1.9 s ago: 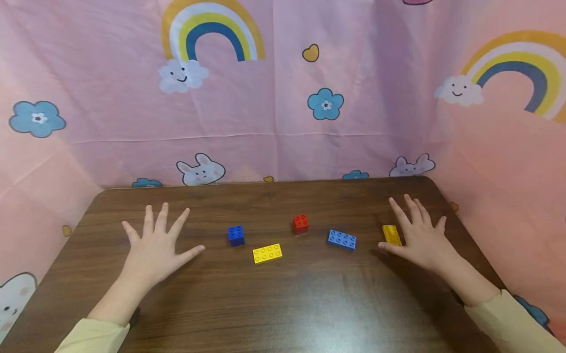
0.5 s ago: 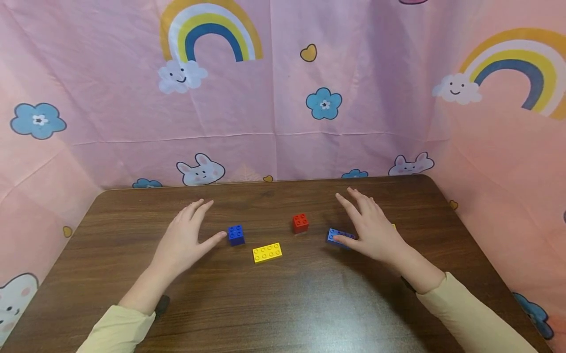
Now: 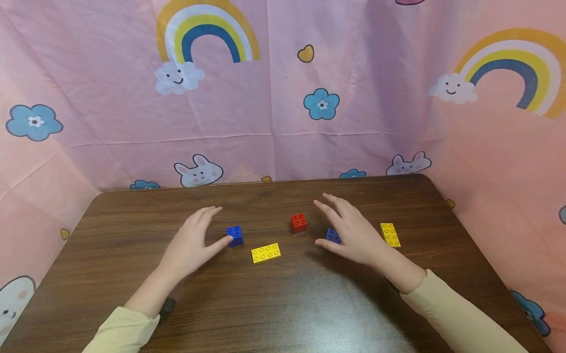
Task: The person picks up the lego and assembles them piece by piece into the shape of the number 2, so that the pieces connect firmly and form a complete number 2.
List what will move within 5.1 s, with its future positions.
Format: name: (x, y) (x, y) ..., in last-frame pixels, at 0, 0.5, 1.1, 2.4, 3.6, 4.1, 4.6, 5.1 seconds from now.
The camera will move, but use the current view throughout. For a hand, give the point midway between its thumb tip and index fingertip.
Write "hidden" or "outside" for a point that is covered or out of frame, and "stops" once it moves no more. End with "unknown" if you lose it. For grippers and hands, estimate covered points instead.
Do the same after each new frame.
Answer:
dark blue square brick: (234, 235) (234, 235) (234, 235) (234, 235) (241, 239) (245, 241) (254, 245) (258, 248)
left hand: (217, 223) (223, 227) (224, 231) (225, 233) (232, 240) (237, 241) (244, 245) (249, 247)
right hand: (306, 221) (288, 230) (275, 240) (261, 250) (265, 256) stops

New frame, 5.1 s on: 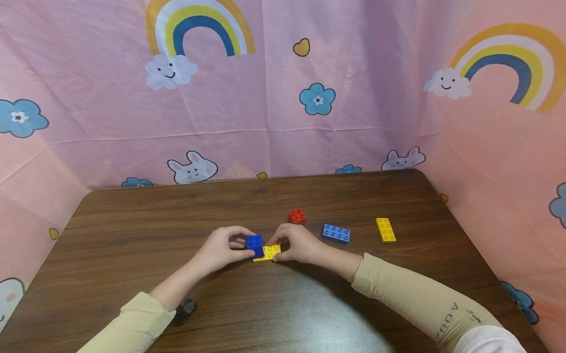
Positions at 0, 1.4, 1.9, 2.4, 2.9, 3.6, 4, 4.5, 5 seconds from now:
right hand: (261, 254) (261, 254) (261, 254) (261, 253) (261, 253) (262, 254) (263, 253) (267, 246) (279, 235)

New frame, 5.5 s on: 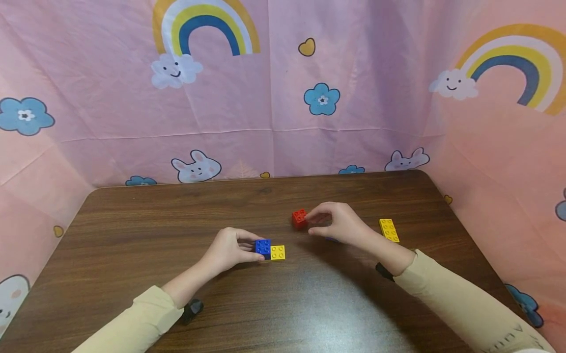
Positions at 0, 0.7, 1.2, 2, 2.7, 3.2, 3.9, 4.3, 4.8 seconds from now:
light blue long brick: (340, 234) (340, 234) (340, 234) (340, 234) (339, 233) (339, 233) (337, 230) (334, 229) (329, 230)
right hand: (299, 226) (323, 217) (330, 220) (328, 229) (328, 233) (328, 234) (326, 230) (324, 228) (318, 229)

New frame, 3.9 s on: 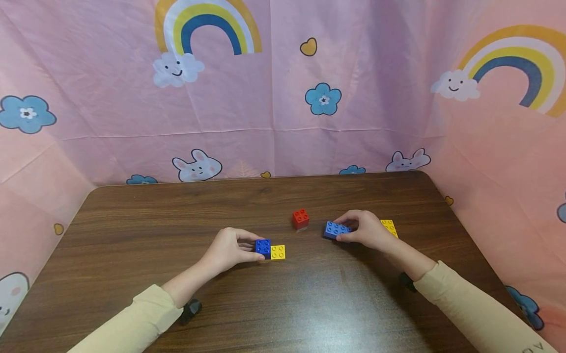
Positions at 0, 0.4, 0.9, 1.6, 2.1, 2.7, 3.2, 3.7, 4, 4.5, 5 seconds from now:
light blue long brick: (337, 230) (334, 229) (329, 230) (313, 229) (302, 228) (291, 231) (284, 235) (276, 240) (273, 241) stops
right hand: (326, 230) (324, 228) (318, 230) (302, 228) (290, 229) (280, 232) (273, 236) (264, 240) (260, 242) stops

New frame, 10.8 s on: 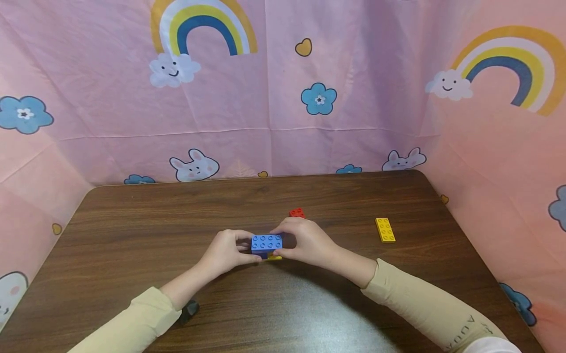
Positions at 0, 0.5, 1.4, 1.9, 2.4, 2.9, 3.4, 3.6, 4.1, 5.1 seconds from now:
right hand: (263, 244) (263, 245) (266, 244) (269, 235) (277, 220) (284, 210) (287, 211) (287, 213) stops

